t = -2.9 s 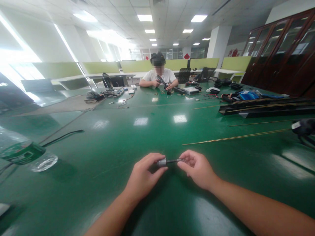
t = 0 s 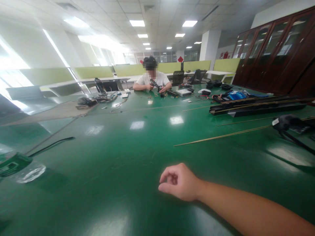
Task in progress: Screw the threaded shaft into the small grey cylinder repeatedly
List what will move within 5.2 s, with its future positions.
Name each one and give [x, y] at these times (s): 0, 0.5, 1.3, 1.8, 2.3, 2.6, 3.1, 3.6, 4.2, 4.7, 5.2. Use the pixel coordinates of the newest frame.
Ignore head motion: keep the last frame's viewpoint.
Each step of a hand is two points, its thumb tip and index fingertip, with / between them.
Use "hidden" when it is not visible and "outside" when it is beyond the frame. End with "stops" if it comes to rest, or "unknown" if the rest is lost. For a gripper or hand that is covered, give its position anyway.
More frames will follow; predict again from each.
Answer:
right hand: [158, 191]/[161, 186] [158, 192]/[161, 187] [168, 184]/[169, 179] [168, 188]/[168, 184] [168, 190]/[168, 184] [168, 190]/[167, 184] [169, 180]/[167, 175] [170, 178]/[166, 171] [168, 179]/[164, 171] [167, 178]/[163, 174] [167, 178]/[163, 175]

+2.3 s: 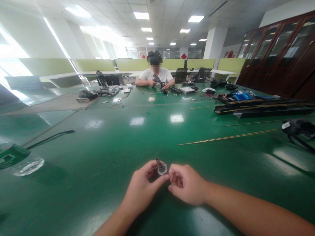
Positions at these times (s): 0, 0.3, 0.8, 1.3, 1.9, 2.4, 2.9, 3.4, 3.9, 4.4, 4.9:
grey cylinder with threaded shaft: [161, 168] [162, 168] [160, 170] [160, 171] [161, 173] [163, 174] [162, 174] [161, 174] [159, 172] [157, 171] [156, 168]
left hand: [168, 176]/[166, 168] [168, 175]/[166, 167] [160, 174]/[161, 165] [161, 174]/[163, 167] [162, 176]/[166, 168] [165, 178]/[167, 172] [164, 177]/[165, 171] [163, 177]/[165, 171] [162, 175]/[163, 168] [159, 174]/[161, 166] [158, 173]/[159, 165]
right hand: [172, 190]/[172, 184] [172, 190]/[171, 184] [173, 180]/[171, 175] [174, 179]/[170, 170] [173, 179]/[168, 170] [171, 178]/[167, 174] [172, 178]/[167, 174] [171, 178]/[168, 174] [170, 175]/[169, 173] [170, 174]/[170, 172] [171, 171]/[172, 171]

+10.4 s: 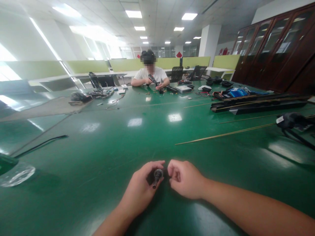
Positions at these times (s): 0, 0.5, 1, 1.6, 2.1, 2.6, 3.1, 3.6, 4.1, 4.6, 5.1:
grey cylinder with threaded shaft: [158, 176] [157, 172] [158, 171] [158, 169] [158, 171] [160, 172] [160, 172] [159, 171] [157, 170] [155, 168] [154, 168]
left hand: [161, 177]/[164, 170] [163, 176]/[163, 164] [158, 174]/[161, 164] [157, 173]/[158, 162] [159, 175]/[162, 167] [160, 176]/[162, 169] [160, 176]/[162, 169] [160, 175]/[162, 167] [158, 173]/[160, 166] [156, 172]/[157, 164] [154, 171]/[156, 164]
right hand: [174, 182]/[171, 178] [174, 182]/[171, 178] [174, 181]/[170, 176] [171, 180]/[167, 168] [171, 180]/[166, 164] [169, 178]/[165, 171] [169, 178]/[166, 172] [168, 174]/[166, 171] [168, 173]/[167, 169] [168, 170]/[168, 168] [168, 169]/[169, 167]

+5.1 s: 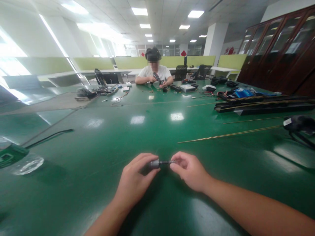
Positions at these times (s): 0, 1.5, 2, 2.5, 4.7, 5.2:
right hand: [171, 166]/[171, 164] [176, 153]/[179, 171] [176, 154]/[179, 171] [167, 175]/[168, 173] [163, 193]/[168, 189] [170, 185]/[170, 180]

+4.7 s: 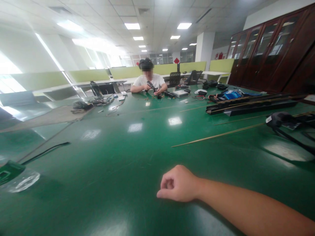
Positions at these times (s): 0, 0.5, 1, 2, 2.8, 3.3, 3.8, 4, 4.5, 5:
grey cylinder with threaded shaft: hidden [149, 176] [160, 176] [160, 175] [155, 169] [157, 172] stops
right hand: [157, 197]/[162, 193] [165, 189]/[164, 184] [169, 185]/[168, 182] [168, 185]/[169, 183] [168, 181]/[165, 172] [166, 180]/[162, 172] [165, 178]/[162, 171] [165, 179]/[161, 171] [164, 178]/[162, 173] [165, 176]/[162, 174]

